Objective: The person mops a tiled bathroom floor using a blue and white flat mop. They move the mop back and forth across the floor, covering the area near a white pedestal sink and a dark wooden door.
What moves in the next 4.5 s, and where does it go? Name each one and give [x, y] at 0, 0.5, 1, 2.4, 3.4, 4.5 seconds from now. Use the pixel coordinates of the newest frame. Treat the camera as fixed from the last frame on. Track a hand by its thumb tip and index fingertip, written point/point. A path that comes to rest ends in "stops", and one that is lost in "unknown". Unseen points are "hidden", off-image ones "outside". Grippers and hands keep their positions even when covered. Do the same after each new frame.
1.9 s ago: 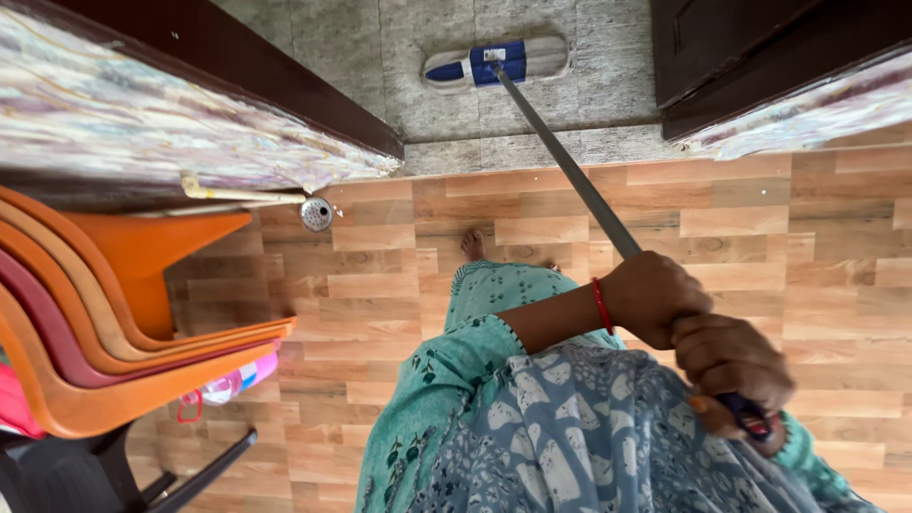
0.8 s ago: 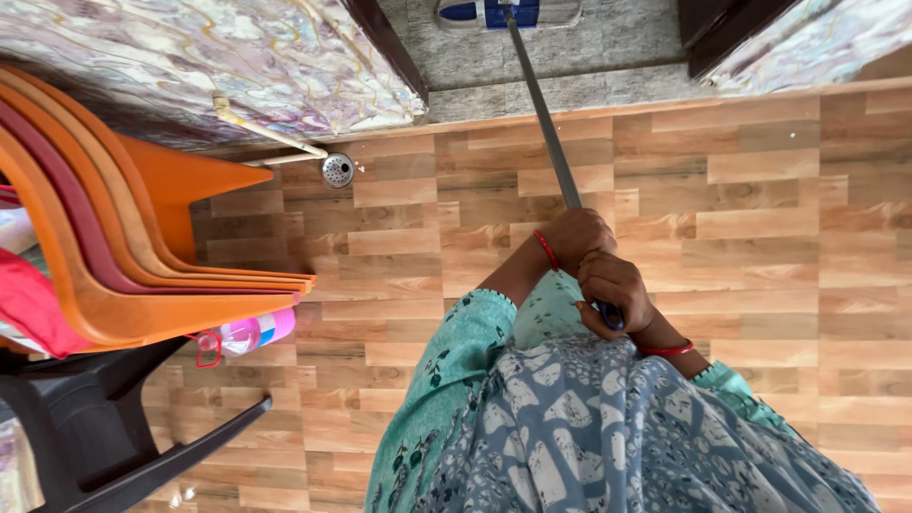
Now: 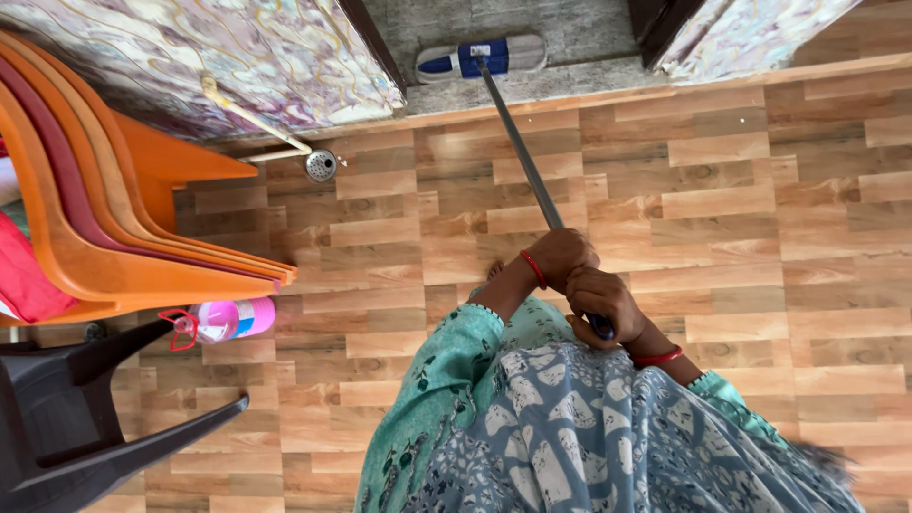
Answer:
blue and white flat mop with gray handle: [520, 147] [525, 130] outside [657, 61] outside outside
left hand: [585, 283]/[573, 272] [586, 280]/[578, 269] [540, 135]/[532, 123] [743, 239]/[739, 228] outside [739, 17]/[729, 5]
right hand: [574, 316]/[585, 314] [572, 305]/[585, 301] [528, 117]/[533, 111] [775, 219]/[784, 231] outside outside

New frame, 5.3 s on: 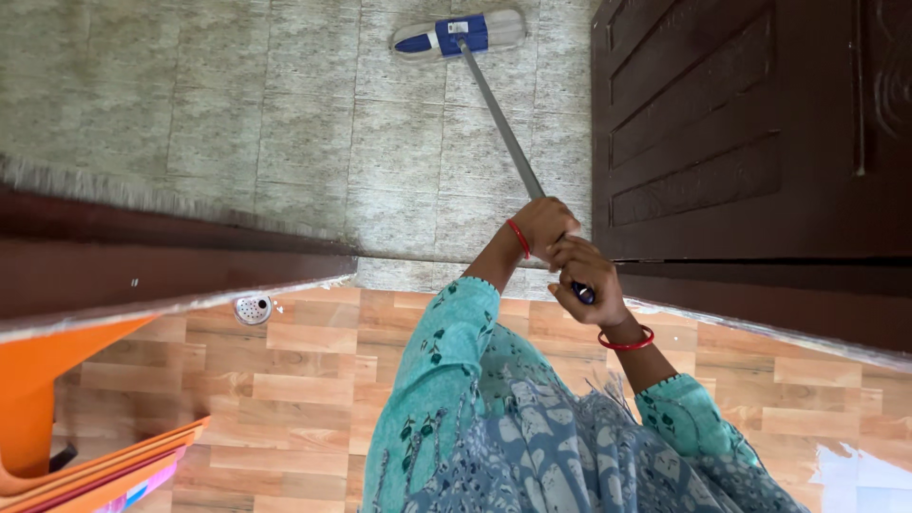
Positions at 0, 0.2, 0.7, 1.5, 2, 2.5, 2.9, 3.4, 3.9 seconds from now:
blue and white flat mop with gray handle: [500, 121] [493, 184] [491, 317] [379, 92] [403, 185] [474, 323] [457, 192] [449, 97] [513, 318]
left hand: [561, 256]/[556, 239] [566, 307]/[558, 293] [618, 442]/[610, 421] [468, 222]/[470, 210] [492, 305]/[483, 301] [553, 492]/[549, 474] [515, 363]/[512, 343] [520, 238]/[508, 227] [572, 469]/[575, 461]
right hand: [553, 288]/[572, 292] [558, 362]/[580, 366] outside [449, 247]/[461, 249] [467, 362]/[471, 358] outside [492, 411]/[502, 410] [492, 257]/[498, 263] outside

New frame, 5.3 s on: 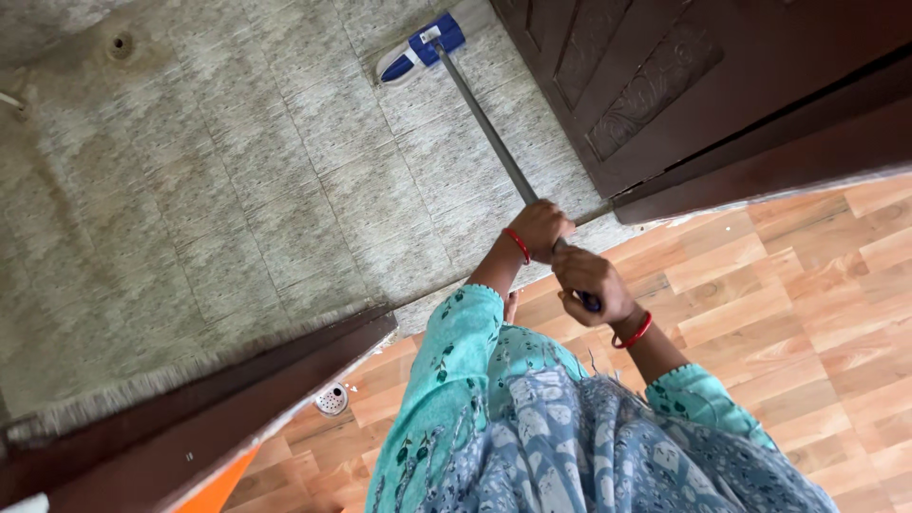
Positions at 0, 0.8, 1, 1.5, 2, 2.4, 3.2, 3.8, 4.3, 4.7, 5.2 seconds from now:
blue and white flat mop with gray handle: [486, 127] [611, 321] [582, 284] [431, 151] [450, 222] [504, 331] [391, 256] [360, 171] [354, 130] [304, 102] [175, 62]
left hand: [570, 250]/[557, 239] [787, 427]/[768, 411] [758, 395]/[739, 382] [540, 265]/[535, 252] [576, 314]/[566, 302] [669, 377]/[656, 367] [539, 302]/[530, 299] [484, 234]/[475, 228] [484, 183]/[475, 181] [442, 169]/[430, 160] [314, 149]/[302, 145]
right hand: [568, 294]/[572, 291] outside [854, 512]/[839, 491] [547, 299]/[552, 296] [591, 375]/[597, 372] [721, 495]/[724, 485] [524, 387]/[539, 377] [485, 285]/[487, 274] [490, 219]/[490, 207] [430, 189]/[429, 176] [245, 160]/[243, 148]

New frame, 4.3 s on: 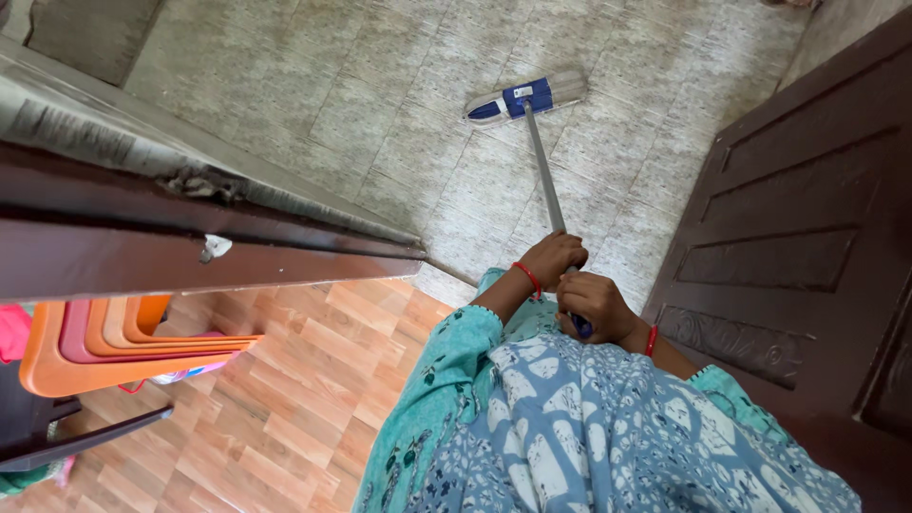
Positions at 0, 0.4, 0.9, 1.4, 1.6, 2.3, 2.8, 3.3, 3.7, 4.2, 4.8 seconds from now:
blue and white flat mop with gray handle: [544, 170] [536, 118] [492, 8] outside outside outside outside outside outside outside outside
left hand: [577, 275]/[573, 268] [564, 240]/[564, 227] [506, 140]/[502, 129] [492, 32]/[498, 22] outside outside outside [301, 54]/[317, 58] [342, 8]/[348, 10] outside outside
right hand: [560, 316]/[568, 311] [548, 259]/[556, 254] [469, 123]/[477, 118] outside outside outside outside outside outside outside outside

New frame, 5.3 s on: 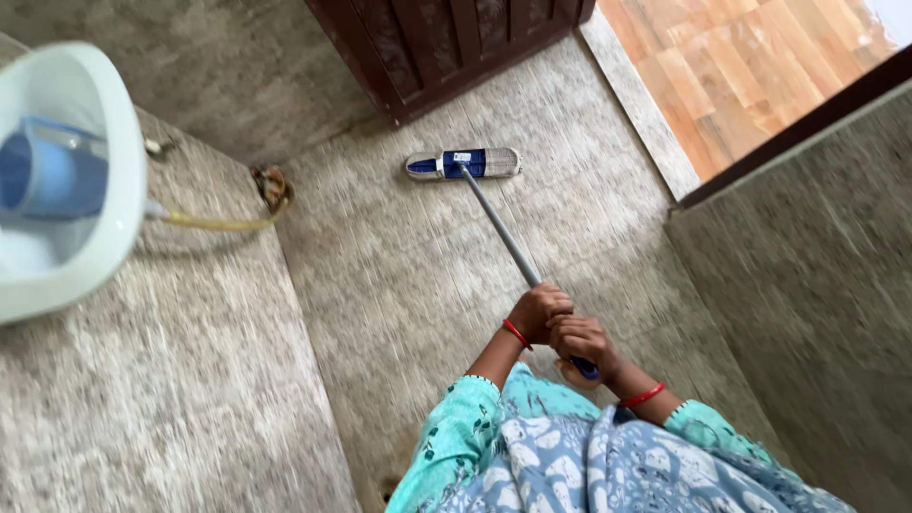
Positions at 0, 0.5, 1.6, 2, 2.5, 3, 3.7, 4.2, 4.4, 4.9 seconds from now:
blue and white flat mop with gray handle: [502, 229] [489, 219] [534, 238] [495, 197] [587, 309] [610, 319] [534, 197] [568, 289] [584, 335] [552, 295]
left hand: [567, 320]/[560, 314] [541, 303]/[536, 300] [597, 346]/[588, 330] [532, 293]/[531, 288] [664, 411]/[661, 403] [686, 429]/[684, 417] [587, 298]/[582, 292] [628, 387]/[624, 377] [650, 430]/[649, 416] [617, 404]/[613, 396]
right hand: [557, 357]/[569, 355] [537, 350]/[544, 347] [592, 374]/[604, 374] [530, 337]/[531, 333] [682, 481]/[697, 479] [711, 499]/[725, 495] [591, 337]/[596, 329] [634, 444]/[643, 440] [661, 505]/[677, 502] [618, 460]/[629, 455]

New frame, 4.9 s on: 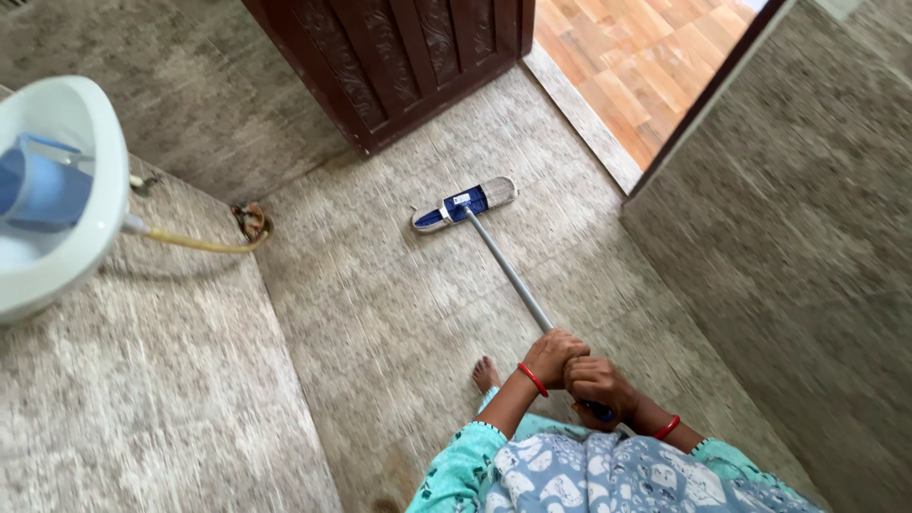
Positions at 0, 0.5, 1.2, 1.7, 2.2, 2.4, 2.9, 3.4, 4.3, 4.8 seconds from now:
blue and white flat mop with gray handle: [507, 269] [454, 228] [503, 327] [464, 281] [434, 260] [451, 290] [481, 338] [453, 240] [503, 261] [501, 257]
left hand: [581, 370]/[577, 363] [502, 320]/[498, 321] [583, 420]/[577, 410] [535, 382]/[532, 374] [482, 356]/[479, 354] [510, 381]/[506, 374] [551, 446]/[561, 426] [519, 340]/[522, 329] [581, 353]/[577, 343] [596, 358]/[600, 340]
right hand: [578, 405]/[586, 398] [490, 361]/[492, 352] [576, 475]/[585, 470] [516, 416]/[522, 412] [464, 401]/[466, 397] [494, 426]/[496, 425] [530, 486]/[542, 484] [493, 363]/[496, 355] [575, 382]/[580, 377] [575, 373]/[589, 368]

